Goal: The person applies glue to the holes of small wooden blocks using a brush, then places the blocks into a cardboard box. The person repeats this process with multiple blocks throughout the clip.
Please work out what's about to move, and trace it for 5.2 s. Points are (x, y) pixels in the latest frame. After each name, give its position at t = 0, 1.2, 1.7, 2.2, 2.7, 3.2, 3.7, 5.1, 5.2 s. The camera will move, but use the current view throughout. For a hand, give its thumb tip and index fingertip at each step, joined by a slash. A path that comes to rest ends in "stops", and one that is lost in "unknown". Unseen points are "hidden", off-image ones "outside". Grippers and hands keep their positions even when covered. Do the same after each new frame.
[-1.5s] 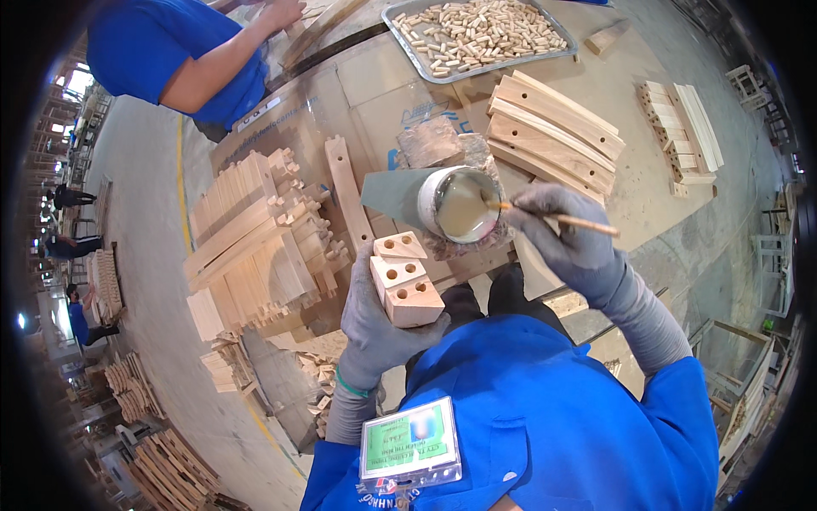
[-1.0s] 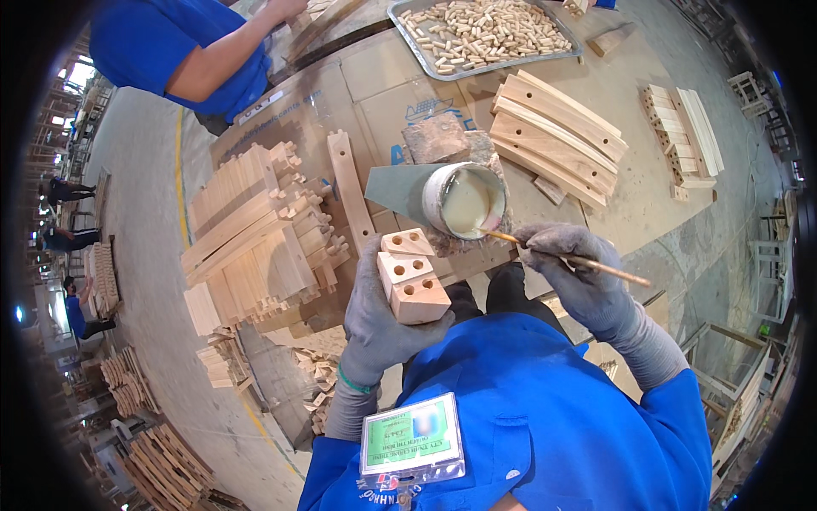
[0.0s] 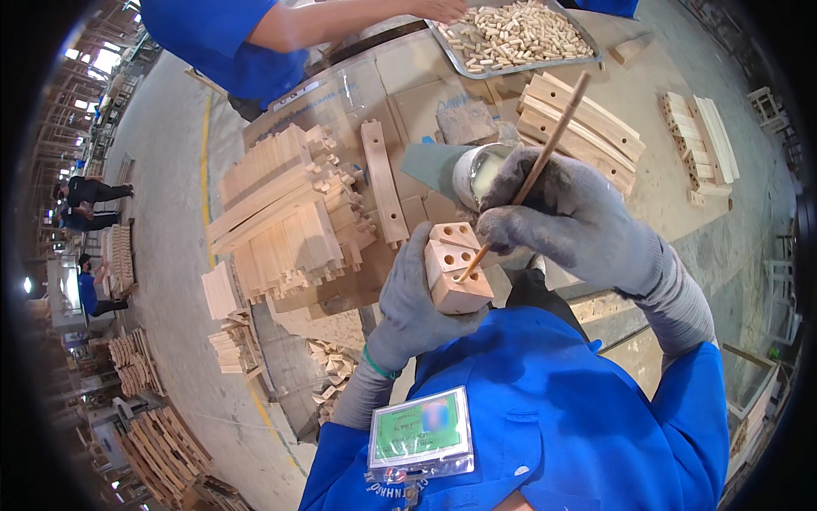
thin wooden glue brush: (526, 187) hidden hidden (510, 153) (584, 157) (593, 244) (588, 239) (591, 167) (588, 164)
bundle of three drilled wooden blocks: (457, 267) (488, 170) (432, 204) (362, 233) (410, 266) (419, 260) (431, 261) (476, 274) (477, 275)
left hand: (480, 303)/(426, 225) (535, 209)/(585, 150) (367, 130)/(372, 112) (445, 242)/(363, 215) (448, 295)/(371, 247) (444, 297)/(377, 227) (449, 297)/(387, 225) (481, 311)/(441, 229) (482, 313)/(442, 230)
right hand: (494, 224)/(492, 207) (500, 126)/(444, 94) (438, 237)/(386, 119) (536, 204)/(491, 131) (552, 168)/(555, 159) (563, 243)/(564, 231) (559, 246)/(563, 229) (551, 178)/(554, 175) (549, 173)/(549, 169)

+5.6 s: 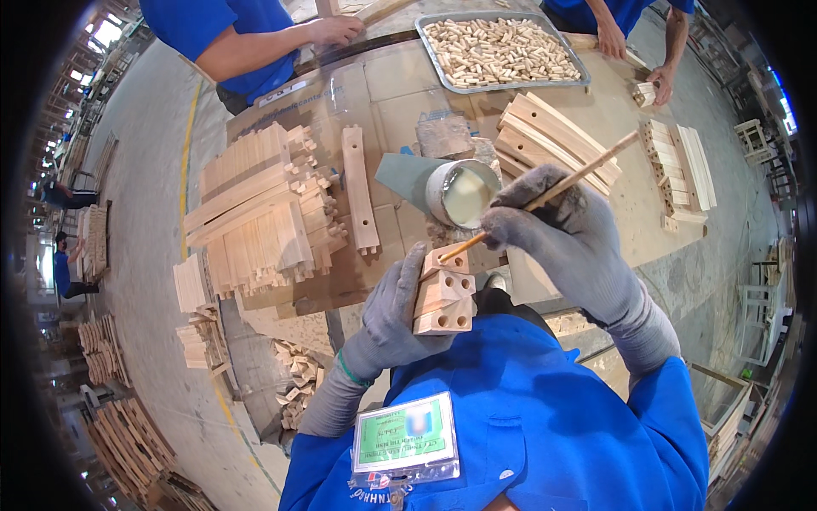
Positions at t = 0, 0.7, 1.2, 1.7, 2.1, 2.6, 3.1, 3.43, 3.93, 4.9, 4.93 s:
thin wooden glue brush: (541, 199) (550, 211) (535, 217) (545, 198) (548, 196) (535, 208) (538, 183) (530, 192) (564, 183) (548, 212) (546, 212)
bundle of three drilled wooden blocks: (446, 291) (417, 285) (423, 280) (428, 279) (428, 280) (430, 284) (431, 285) (434, 284) (421, 279) (420, 269) (421, 270)
left hand: (450, 329)/(414, 244) (428, 320)/(385, 244) (433, 317)/(388, 238) (441, 321)/(394, 235) (440, 321)/(394, 238) (439, 323)/(398, 241) (440, 323)/(399, 241) (442, 324)/(402, 241) (432, 316)/(387, 235) (435, 307)/(388, 228) (435, 307)/(389, 228)
right hand: (494, 219)/(500, 204) (523, 219)/(523, 205) (535, 214)/(540, 206) (496, 220)/(501, 214) (509, 207)/(513, 204) (489, 230)/(493, 217) (499, 201)/(501, 190) (489, 213)/(485, 201) (538, 193)/(532, 181) (510, 236)/(514, 222) (505, 240)/(509, 225)

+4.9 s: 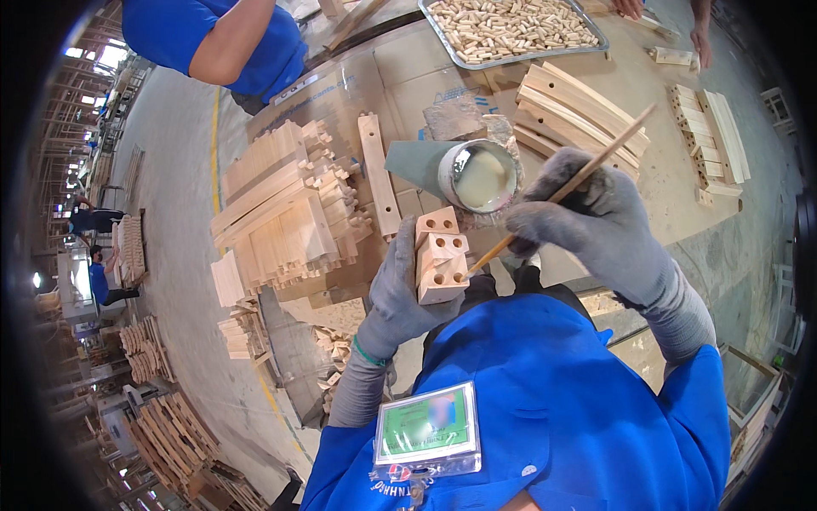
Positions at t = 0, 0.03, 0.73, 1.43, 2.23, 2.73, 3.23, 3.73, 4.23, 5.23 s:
thin wooden glue brush: (562, 193) (559, 194) (566, 195) (589, 181) (521, 190) (552, 202) (752, 174) (780, 227) (768, 245) hidden
bundle of three drilled wooden blocks: (440, 255) (441, 256) (442, 253) (448, 247) (461, 244) (461, 251) (406, 253) (571, 99) (593, 80) (593, 80)
left hand: (458, 293)/(404, 216) (458, 292)/(404, 216) (461, 286)/(406, 218) (454, 282)/(396, 214) (468, 273)/(409, 209) (479, 288)/(420, 214) (468, 275)/(384, 234) (572, 44)/(560, 47) (639, 70)/(604, 47) (673, 161)/(645, 134)
right hand: (520, 221)/(525, 206) (514, 227)/(519, 210) (524, 208)/(530, 202) (556, 190)/(556, 174) (478, 214)/(486, 208) (494, 251)/(499, 230) (751, 175)/(749, 159) (781, 226)/(782, 217) (769, 244)/(768, 235) (698, 131)/(714, 116)

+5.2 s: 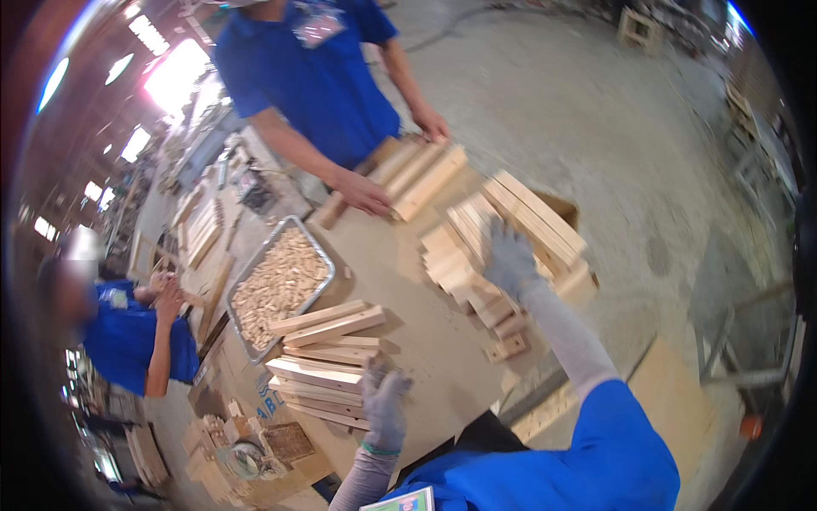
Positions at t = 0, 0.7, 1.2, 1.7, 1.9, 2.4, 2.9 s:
thin wooden glue brush: hidden (444, 380) (467, 371) (384, 433) (304, 450) (256, 458) (267, 498)
bundle of three drilled wooden blocks: (500, 243) (400, 375) (437, 375) (362, 441) (271, 481) (242, 510) (252, 504)
left hand: (397, 375)/(375, 355) (438, 392)/(366, 357) (450, 406)/(406, 355) (405, 454)/(347, 424) (319, 508)/(271, 474) outside/(242, 505) outside/(242, 491)
right hand: (478, 261)/(497, 216) (425, 422)/(429, 321) (452, 384)/(448, 354) (379, 440)/(372, 400) (311, 476)/(297, 416) (253, 462)/(253, 456) (269, 495)/(258, 492)

